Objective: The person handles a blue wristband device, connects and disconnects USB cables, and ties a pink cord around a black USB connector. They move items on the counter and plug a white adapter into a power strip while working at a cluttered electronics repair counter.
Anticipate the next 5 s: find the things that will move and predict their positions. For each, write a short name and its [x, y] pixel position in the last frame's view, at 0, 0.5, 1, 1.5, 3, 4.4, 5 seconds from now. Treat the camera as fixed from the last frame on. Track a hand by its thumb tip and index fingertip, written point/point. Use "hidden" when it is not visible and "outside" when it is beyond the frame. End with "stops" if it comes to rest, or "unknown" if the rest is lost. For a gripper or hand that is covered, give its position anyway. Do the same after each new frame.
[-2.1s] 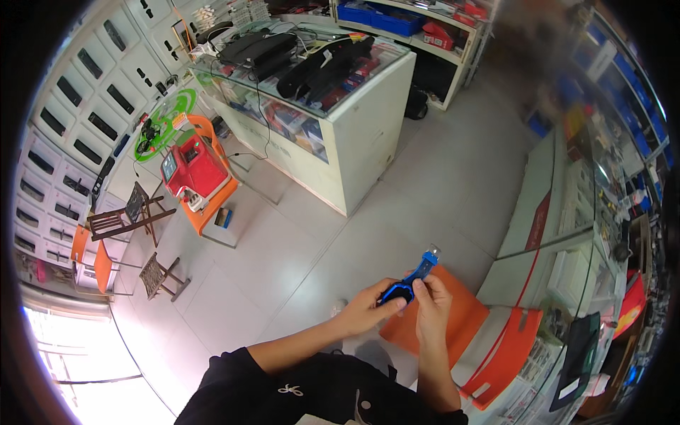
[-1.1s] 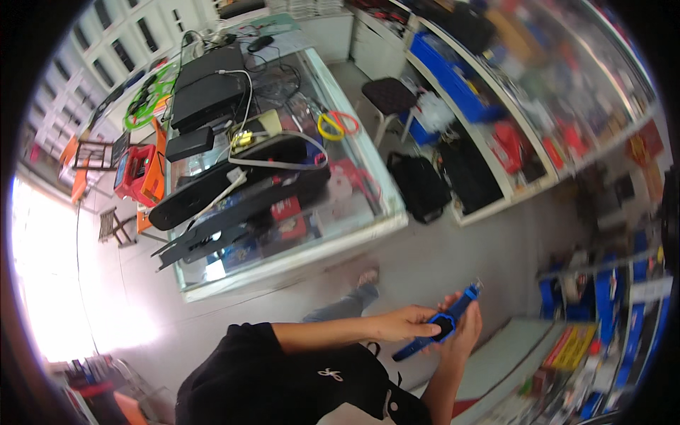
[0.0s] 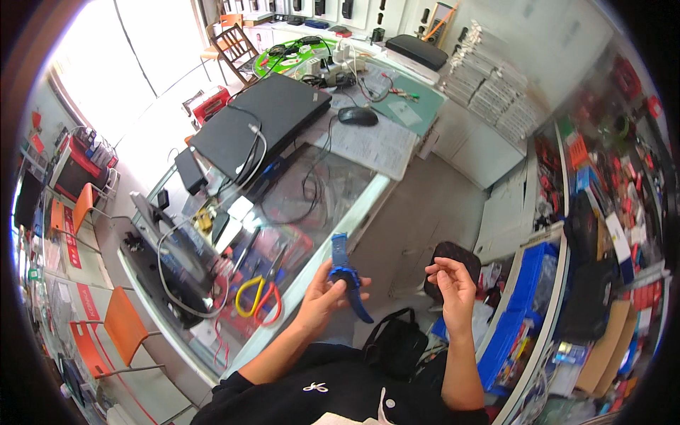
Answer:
blue smartwatch: [344, 278] [349, 189] [378, 128] [351, 98] [426, 74] [369, 89] [345, 97]
white charging cable: hidden [354, 95] [338, 79] [365, 50] [379, 90] [434, 98] [421, 103]
left hand: [343, 280]/[344, 255] [351, 190]/[337, 177] [381, 124]/[358, 128] [351, 93]/[333, 92] [431, 80]/[421, 72] [355, 85]/[361, 84] [330, 97]/[343, 91]
right hand: [441, 271]/[438, 259] [400, 84]/[394, 81] [348, 67]/[346, 61] [367, 30]/[360, 32] [414, 60]/[406, 63] [404, 92]/[399, 94] [394, 85]/[387, 81]

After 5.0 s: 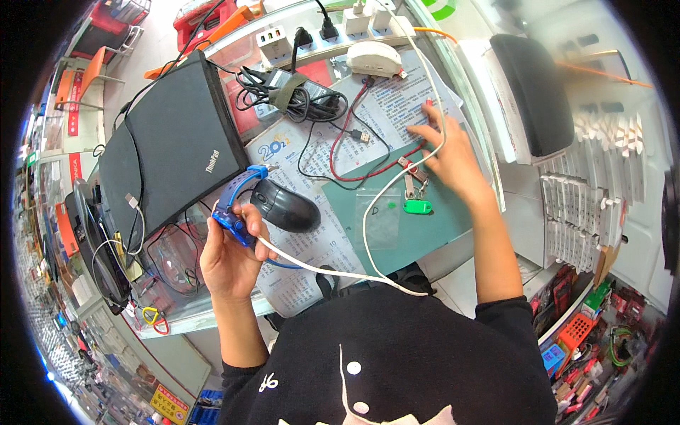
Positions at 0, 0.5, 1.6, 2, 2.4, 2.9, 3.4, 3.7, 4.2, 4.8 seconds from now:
blue smartwatch: [231, 223] [232, 213] [243, 196] [243, 197] [289, 156] [293, 177] [311, 173] [307, 190] [319, 212] [293, 283]
black USB cable: [304, 172] [355, 182] [519, 177] [482, 326] [536, 295] [384, 259] [392, 233] [399, 225] [388, 211] [363, 313]
white charging cable: [388, 282] [381, 272] [363, 258] [370, 262] [360, 264] [365, 279] stops
left hand: [205, 217]/[235, 205] [205, 208]/[235, 193] [218, 190]/[244, 177] [221, 193]/[244, 181] [272, 140]/[294, 132] [302, 192]/[301, 143] [290, 176]/[331, 143] [247, 172]/[332, 158] [242, 179]/[355, 174] [245, 296]/[332, 266]
right hand: [431, 142]/[424, 128] [445, 153]/[444, 146] [620, 202]/[607, 207] [636, 307]/[584, 350] [637, 286]/[601, 355] [430, 219]/[395, 227] [387, 210]/[363, 220] [389, 215]/[366, 225] [375, 242]/[372, 236] [347, 298]/[355, 291]

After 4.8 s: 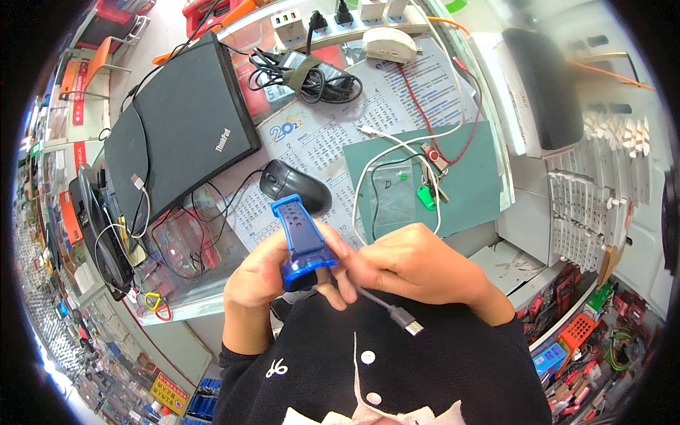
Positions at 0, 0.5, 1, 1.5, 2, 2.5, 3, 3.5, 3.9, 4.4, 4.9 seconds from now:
blue smartwatch: [306, 260] [117, 310] [99, 310] [105, 306] [106, 290] [103, 269] [103, 275] [104, 260] [106, 243] [111, 232] [116, 239]
black USB cable: [374, 299] [234, 300] [195, 279] [214, 273] [224, 263] [232, 244] [231, 248] [229, 243] [234, 227] [238, 216] [227, 224]
white charging cable: [359, 191] [358, 186] [361, 176] [374, 175] [369, 179] stops
red USB cable: [452, 161] [452, 161] [452, 161] [452, 161] [453, 163] [481, 77] [493, 127] [496, 89] [479, 66] [469, 51] [468, 53]
left hand: [256, 272]/[346, 246] [93, 310]/[97, 309] [74, 301]/[78, 305] [77, 303]/[81, 301] [86, 280]/[89, 282] [90, 256]/[92, 257] [95, 259]/[99, 262] [102, 249]/[104, 253] [100, 234]/[107, 237] [104, 225]/[114, 226] [108, 231]/[115, 230]
right hand: [359, 281]/[367, 274] [376, 158]/[386, 145] [464, 115]/[472, 107] [482, 101]/[466, 94] [424, 60]/[429, 53] [515, 51]/[519, 37] [484, 44]/[488, 18] outside outside outside outside

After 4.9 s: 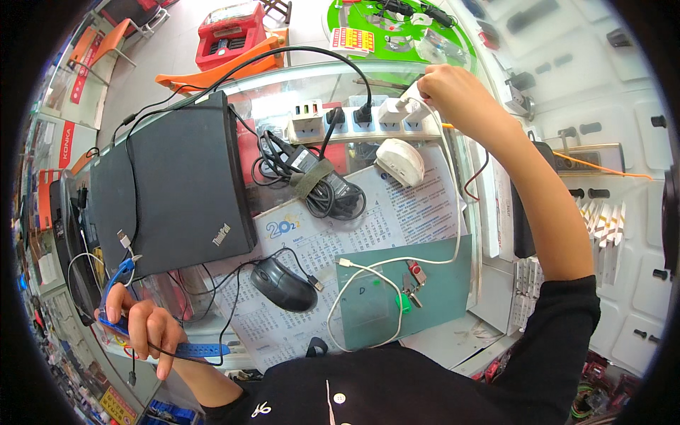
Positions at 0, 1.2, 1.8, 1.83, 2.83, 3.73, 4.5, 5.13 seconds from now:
blue smartwatch: [113, 321] [114, 341] outside outside hidden outside outside [157, 415]
black USB cable: [226, 324] [219, 347] outside outside outside outside outside [260, 420]
red USB cable: [473, 181] hidden [479, 151] [479, 154] [450, 182] [417, 252] [417, 252] [419, 208]
off-white USB cable: [87, 255] [87, 255] [87, 255] [87, 255] [87, 255] [100, 260] [477, 343] [422, 249]
left hand: [102, 307]/[113, 315] [98, 326]/[107, 335] unknown
right hand: [431, 94]/[435, 96] [437, 90]/[442, 89] [488, 158]/[487, 153] [489, 162]/[487, 156] [454, 249]/[455, 237] [142, 269]/[140, 265] [569, 156]/[540, 148] [426, 102]/[427, 94]

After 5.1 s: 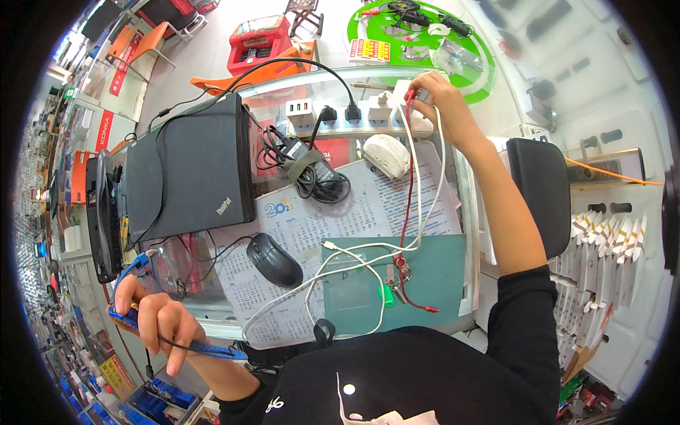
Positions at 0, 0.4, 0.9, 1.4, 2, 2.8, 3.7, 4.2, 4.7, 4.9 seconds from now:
blue smartwatch: [125, 317] [129, 297] [124, 308] [130, 296] [380, 145] [387, 122] stops
black USB cable: [207, 354] [205, 336] [199, 348] [198, 334] [305, 277] hidden [346, 224] [351, 233] stops
red USB cable: [409, 202] [414, 200] [414, 201] [415, 200] [415, 199] [409, 187] [440, 213] stops
off-white USB cable: [409, 242] [394, 245] [392, 249] [400, 244] [408, 240] [405, 232] [460, 255] [446, 227] [423, 197] [424, 195]
left hand: [120, 306]/[122, 309] [121, 287]/[124, 286] [116, 303]/[113, 298] [124, 285]/[125, 284] [381, 166]/[393, 122] [394, 137]/[394, 106] [396, 132]/[396, 92] [392, 137]/[397, 97] stops
right hand: [413, 100]/[414, 92] [416, 94]/[414, 84] [416, 89]/[414, 83] [419, 91]/[413, 84] [417, 100]/[413, 90] [412, 98]/[412, 93] [471, 159]/[462, 170] [467, 126]/[456, 111] [414, 95]/[408, 89] [412, 97]/[405, 91]

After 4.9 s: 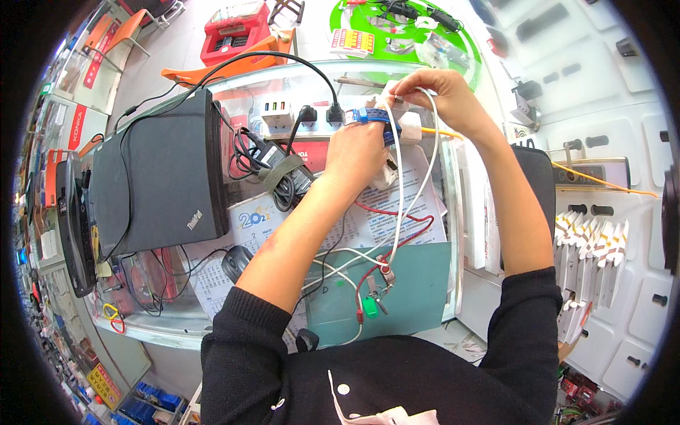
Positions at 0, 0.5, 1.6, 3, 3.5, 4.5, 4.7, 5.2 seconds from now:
blue smartwatch: [374, 119] [376, 118] [119, 307] [269, 323] [253, 276] [182, 311] [145, 303] [272, 194]
black USB cable: [334, 242] [333, 242] [227, 278] [421, 383] [378, 416] [337, 361] [361, 355] [343, 279]
off-white USB cable: [412, 207] [413, 206] [307, 298] [350, 294] stops
left hand: [376, 140]/[383, 100] [379, 139]/[387, 93] [79, 299]/[119, 261] [297, 337]/[323, 324] [246, 244]/[263, 263] [169, 297]/[195, 309] [130, 288]/[158, 289] [291, 193]/[310, 199]
right hand: [403, 98]/[397, 91] [403, 97]/[404, 87] [341, 304]/[330, 284] [412, 276]/[397, 293] [346, 360]/[333, 348] [441, 333]/[456, 325] [425, 313]/[428, 305] [398, 256]/[394, 244]

